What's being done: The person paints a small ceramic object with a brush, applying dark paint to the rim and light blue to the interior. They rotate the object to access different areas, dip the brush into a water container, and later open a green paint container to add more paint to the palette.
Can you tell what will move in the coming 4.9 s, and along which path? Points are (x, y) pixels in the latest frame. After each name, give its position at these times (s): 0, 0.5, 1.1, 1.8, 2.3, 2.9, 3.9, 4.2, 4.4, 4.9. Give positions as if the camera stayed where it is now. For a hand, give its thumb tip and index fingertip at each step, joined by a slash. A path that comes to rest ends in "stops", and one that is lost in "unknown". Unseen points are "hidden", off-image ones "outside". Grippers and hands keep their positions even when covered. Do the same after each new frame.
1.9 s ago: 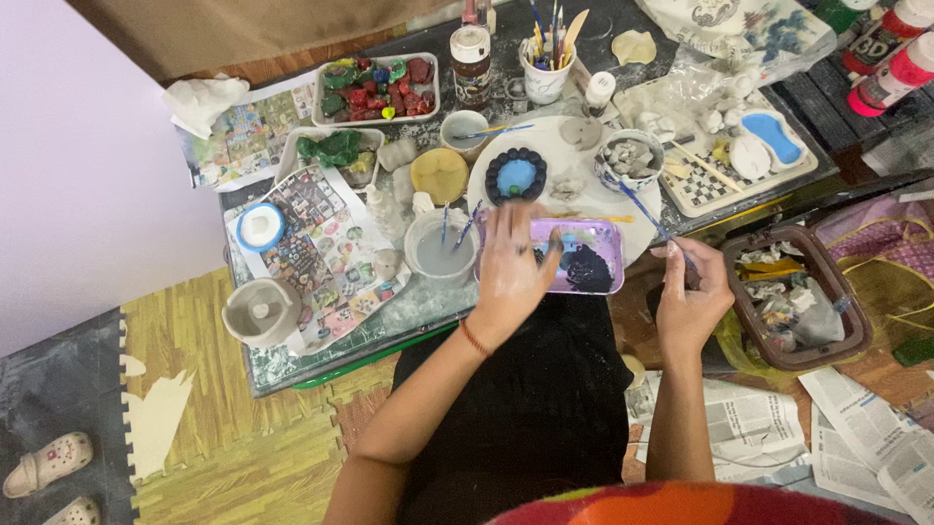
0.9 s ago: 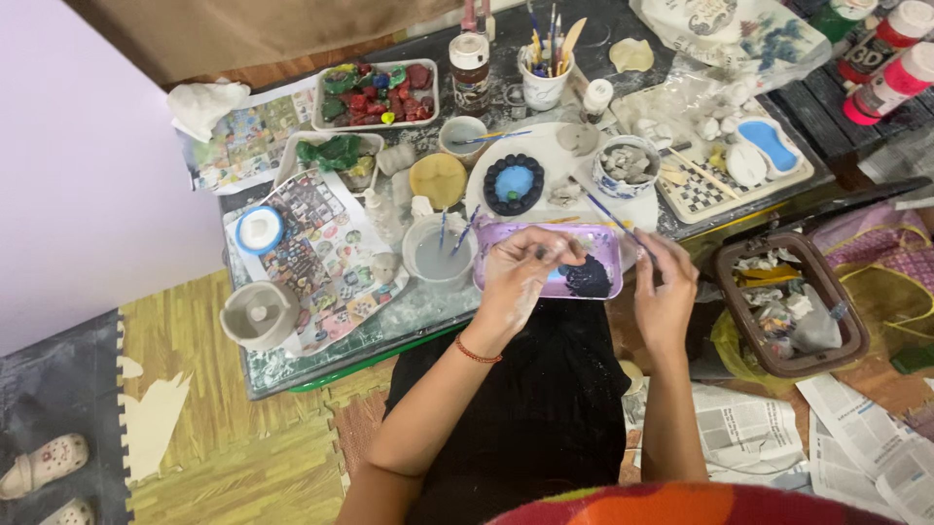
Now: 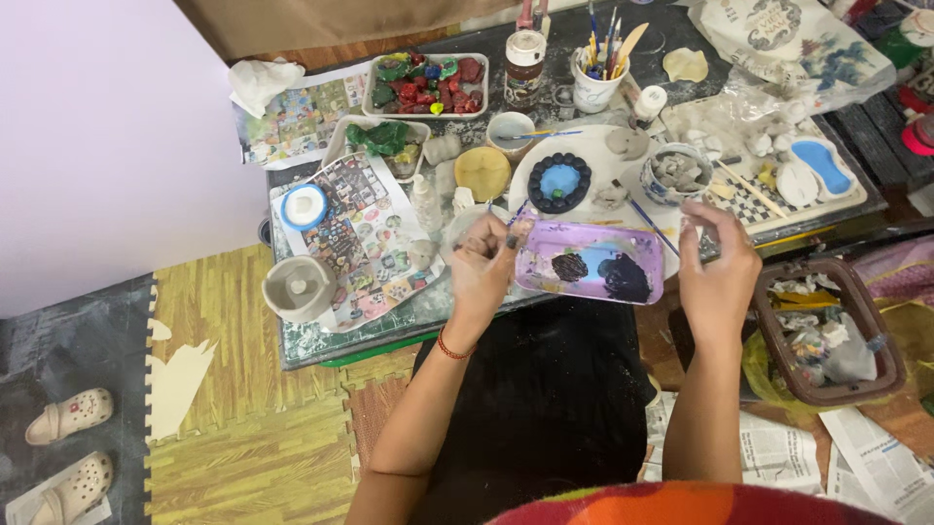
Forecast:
black ceramic dish with blue interior: (559, 182) (565, 185) (560, 185) (621, 226) (627, 296) (600, 306) (570, 277) (560, 253) (548, 246) (562, 247)
long blue-handled paintbrush: (657, 230) (657, 230) (657, 230) (657, 230) (657, 230) (657, 230) (657, 230) (657, 230) (675, 235) (734, 251)
left hand: (519, 232)/(509, 252) (469, 242)/(500, 147) (421, 191)/(471, 135) (528, 251)/(553, 230) (573, 283)/(621, 264) (528, 289)/(629, 251) (505, 274)/(579, 227) (504, 254)/(558, 218) (492, 252)/(543, 210) (509, 246)/(563, 213)
right hand: (688, 225)/(691, 205) (570, 216)/(570, 148) (562, 223)/(560, 131) (652, 278)/(633, 143) (679, 358)/(627, 220) (749, 266)/(738, 225) (782, 319)/(732, 339) (696, 266)/(724, 261) (680, 269)/(688, 262) (763, 306)/(769, 298)

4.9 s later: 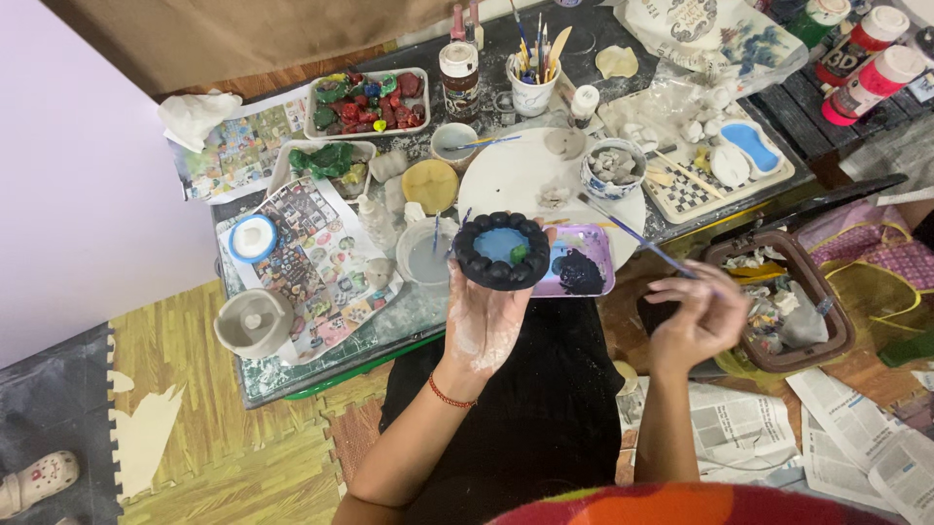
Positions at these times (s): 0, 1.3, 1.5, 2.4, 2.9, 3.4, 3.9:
black ceramic dish with blue interior: (502, 251) (539, 254) (539, 253) (533, 255) (449, 264) (374, 249) (519, 268)
long blue-handled paintbrush: (642, 241) (638, 276) (639, 279) (665, 281) (571, 301) (419, 260) (599, 245)
left hand: (448, 257)/(501, 218) (500, 261)/(549, 234) (501, 259)/(547, 232) (489, 266)/(549, 232) (401, 302)/(448, 218) (373, 282)/(336, 236) (520, 304)/(477, 231)
right hand: (701, 283)/(706, 275) (660, 283)/(655, 281) (662, 283)/(657, 282) (735, 276)/(715, 275) (698, 281)/(687, 279) (475, 246)/(479, 239) (669, 271)/(669, 272)

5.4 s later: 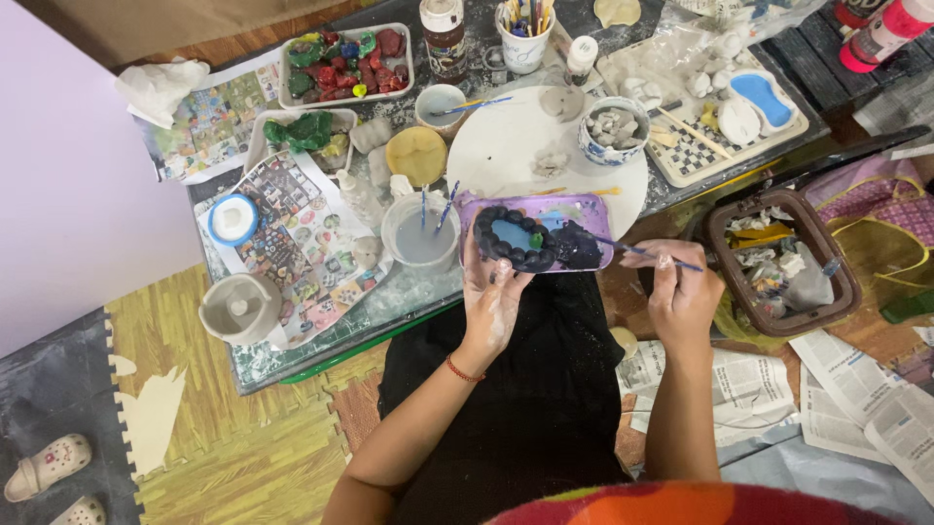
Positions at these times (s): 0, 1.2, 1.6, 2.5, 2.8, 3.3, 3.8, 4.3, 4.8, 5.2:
long blue-handled paintbrush: (642, 252) (663, 269) (654, 258) (649, 255) (655, 245) (653, 245) (657, 256) (657, 254) (664, 256) (647, 262)
right hand: (664, 251)/(654, 252) (685, 259)/(670, 259) (688, 247)/(677, 253) (685, 246)/(674, 248) (687, 241)/(676, 242) (687, 239)/(675, 242) (691, 245)/(679, 250) (684, 248)/(677, 253) (696, 242)/(682, 248) (680, 247)/(663, 255)

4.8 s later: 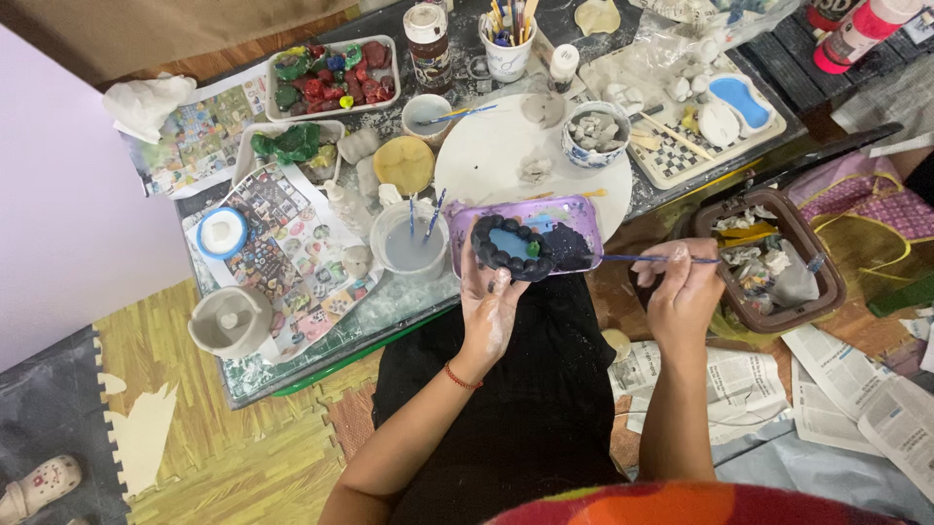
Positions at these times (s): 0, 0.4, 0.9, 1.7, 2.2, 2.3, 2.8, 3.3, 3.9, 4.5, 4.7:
black ceramic dish with blue interior: (511, 248) (509, 247) (511, 248) (508, 247) (514, 248) (513, 246) (511, 245) (504, 246) (512, 248) (511, 250) (532, 270)
long blue-handled paintbrush: (649, 258) (633, 264) (639, 252) (637, 256) (630, 264) (634, 259) (645, 254) (644, 256) (633, 261) (681, 261) (711, 243)
left hand: (508, 269)/(477, 225) (507, 269)/(476, 224) (508, 270)/(476, 224) (505, 268)/(475, 223) (512, 270)/(479, 224) (508, 267)/(478, 223) (508, 269)/(476, 225) (503, 268)/(468, 223) (511, 270)/(477, 225) (508, 274)/(477, 223) (497, 291)/(524, 233)
right hand: (680, 243)/(667, 250) (665, 249)/(649, 257) (660, 245)/(652, 250) (668, 244)/(658, 250) (648, 251)/(638, 257) (649, 251)/(636, 258) (671, 244)/(660, 253) (672, 245)/(665, 254) (672, 245)/(660, 256) (724, 256)/(707, 261) (771, 267)/(742, 257)

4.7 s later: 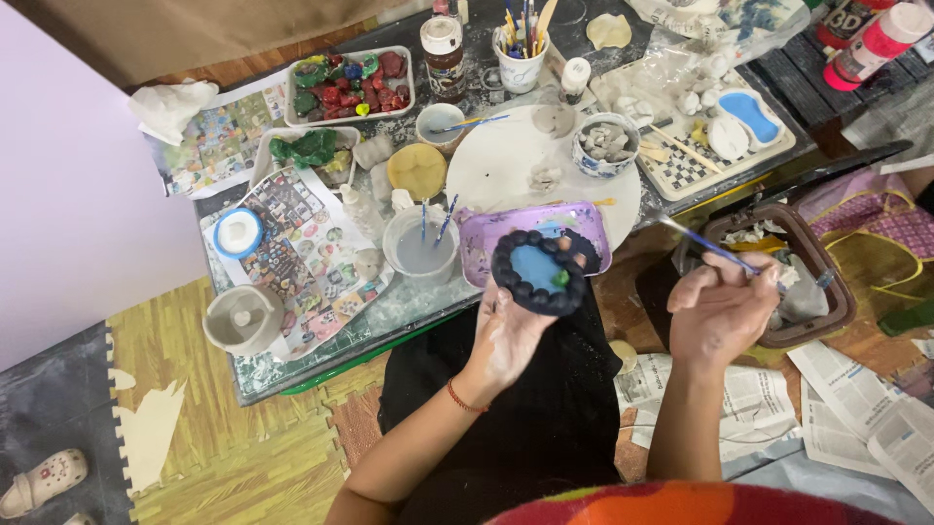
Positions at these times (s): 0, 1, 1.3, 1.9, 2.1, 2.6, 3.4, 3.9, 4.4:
black ceramic dish with blue interior: (539, 273) (547, 289) (541, 293) stops
long blue-handled paintbrush: (715, 251) (722, 400) (722, 398) (701, 408) (676, 410) (705, 396) (674, 387) (626, 409) (670, 405)
left hand: (505, 292)/(532, 237) (484, 291)/(565, 247) (483, 303)/(555, 246) (481, 305)/(538, 242) (482, 311)/(533, 244) (471, 301)/(547, 246) (473, 280)/(574, 263) stops
right hand: (774, 275)/(746, 265) (744, 414)/(761, 390) (745, 403)/(765, 392) (726, 424)/(742, 407) (697, 416)/(743, 400) (724, 408)/(775, 414) (713, 399)/(734, 390) (649, 444)/(649, 423) (684, 425)/(758, 443)

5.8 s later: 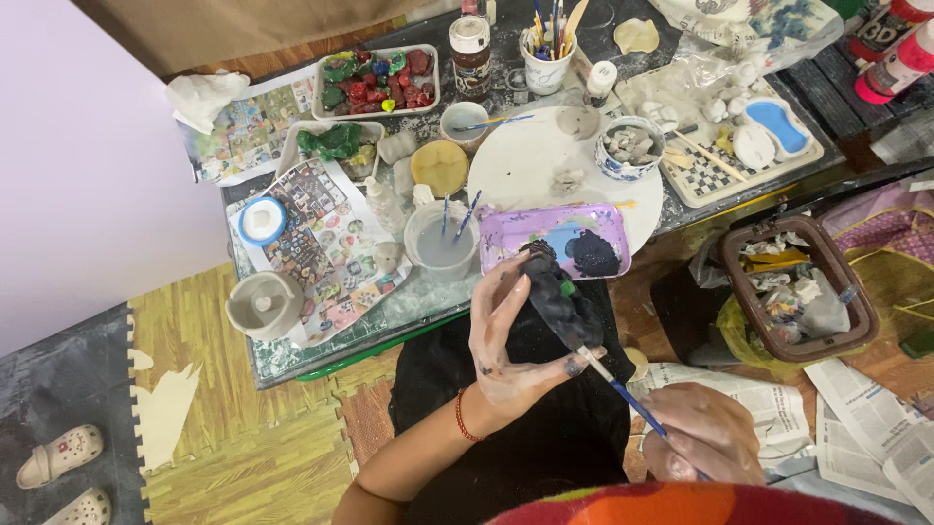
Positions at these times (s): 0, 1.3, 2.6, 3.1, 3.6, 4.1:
black ceramic dish with blue interior: (560, 302) (560, 295) (556, 285) (562, 287) (568, 286) (569, 283)
long blue-handled paintbrush: (642, 413) (642, 401) (652, 395) (664, 397) (650, 399) (646, 398)
left hand: (598, 354)/(526, 278) (586, 340)/(533, 270) (584, 331)/(527, 262) (592, 339)/(532, 249) (591, 344)/(540, 252) (592, 340)/(542, 247)
right hand: (681, 437)/(662, 405) (653, 419)/(664, 420) (669, 414)/(669, 405) (681, 419)/(686, 400) (674, 417)/(653, 407) (672, 410)/(657, 410)

